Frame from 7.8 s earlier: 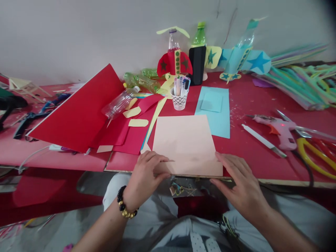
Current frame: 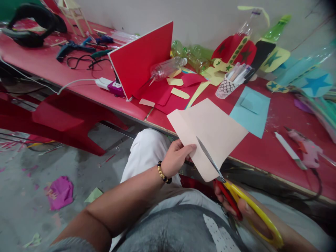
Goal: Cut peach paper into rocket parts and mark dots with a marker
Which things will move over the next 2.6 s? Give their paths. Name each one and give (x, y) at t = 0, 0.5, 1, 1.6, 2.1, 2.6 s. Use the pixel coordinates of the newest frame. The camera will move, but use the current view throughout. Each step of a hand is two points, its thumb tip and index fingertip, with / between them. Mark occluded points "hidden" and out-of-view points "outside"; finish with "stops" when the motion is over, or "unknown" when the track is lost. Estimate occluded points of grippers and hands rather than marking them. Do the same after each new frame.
scissors with yellow and red handles: (228, 186) (227, 184) (226, 181) (224, 180) (224, 181) (224, 177)
left hand: (197, 144)/(198, 146) (195, 145)/(196, 149) (197, 146)/(196, 150) (197, 146)/(197, 149) (188, 132)/(191, 136) (190, 136)/(191, 142)
right hand: (241, 200)/(216, 192) (243, 195)/(216, 191) (239, 190)/(216, 190) (244, 195)/(222, 193) (243, 196)/(220, 191) (235, 192)/(211, 180)

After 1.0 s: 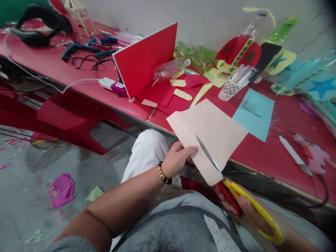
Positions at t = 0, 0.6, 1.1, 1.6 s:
left hand: (199, 148)/(199, 152) (199, 148)/(199, 151) (191, 134)/(193, 138) (192, 138)/(194, 144)
right hand: (242, 195)/(218, 194) (247, 200)/(224, 197) (246, 201)/(222, 195) (238, 196)/(213, 183)

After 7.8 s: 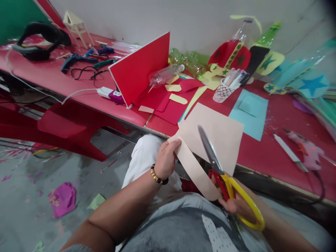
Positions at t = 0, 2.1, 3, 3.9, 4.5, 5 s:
large peach paper sheet: (213, 136) (211, 142) hidden (189, 110) stops
peach paper strip: (194, 170) hidden hidden (250, 138) (243, 154) (235, 155)
scissors with yellow and red handles: (225, 182) (331, 176) outside stops
left hand: (182, 140)/(187, 142) (197, 170)/(195, 172) unknown
right hand: (227, 206)/(212, 183) (325, 180)/outside (278, 151)/(276, 144) (253, 144)/(246, 136) (251, 165)/(244, 157) (250, 163)/(239, 163)

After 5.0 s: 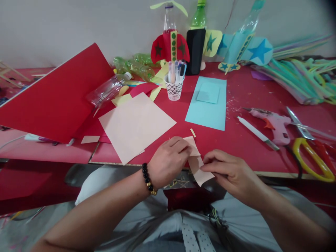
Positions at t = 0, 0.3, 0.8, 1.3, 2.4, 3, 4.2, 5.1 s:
peach paper strip: (197, 162) (197, 163) (198, 162) (193, 151) (190, 150) stops
left hand: (189, 156)/(190, 154) (188, 161)/(193, 154) (188, 164)/(193, 155) (185, 163)/(191, 156) (178, 163)/(187, 162) (181, 169)/(188, 163) (178, 164)/(188, 163) (181, 167)/(192, 162)
right hand: (212, 169)/(200, 173) (213, 169)/(201, 172) (213, 170)/(203, 170) (202, 154)/(197, 154) (197, 152)/(200, 154) (195, 151)/(199, 153) (194, 148)/(200, 152) (195, 146)/(200, 151)

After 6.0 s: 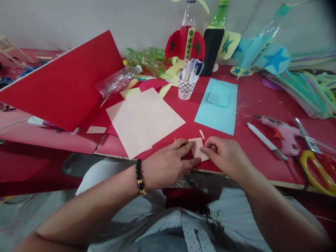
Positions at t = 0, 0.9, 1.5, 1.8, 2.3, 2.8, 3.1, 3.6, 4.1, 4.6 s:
peach paper strip: (198, 149) (199, 150) (199, 150) (196, 154) (211, 163) (213, 165) (214, 172) (212, 151) (215, 146) (217, 157)
left hand: (191, 169)/(202, 160) (191, 171)/(202, 161) (195, 169)/(201, 160) (199, 148)/(194, 142) (217, 153)/(212, 152) (219, 155)/(214, 154) (219, 158)/(211, 160) (210, 141)/(206, 146) (207, 138)/(203, 143) (215, 151)/(204, 157)
right hand: (202, 148)/(208, 152) (202, 148)/(196, 140) (201, 144)/(198, 138) (199, 145)/(203, 147) (216, 152)/(215, 156) (217, 153)/(218, 158) (216, 157)/(218, 163) (214, 160)/(219, 168) (215, 153)/(209, 161) (222, 160)/(220, 173)

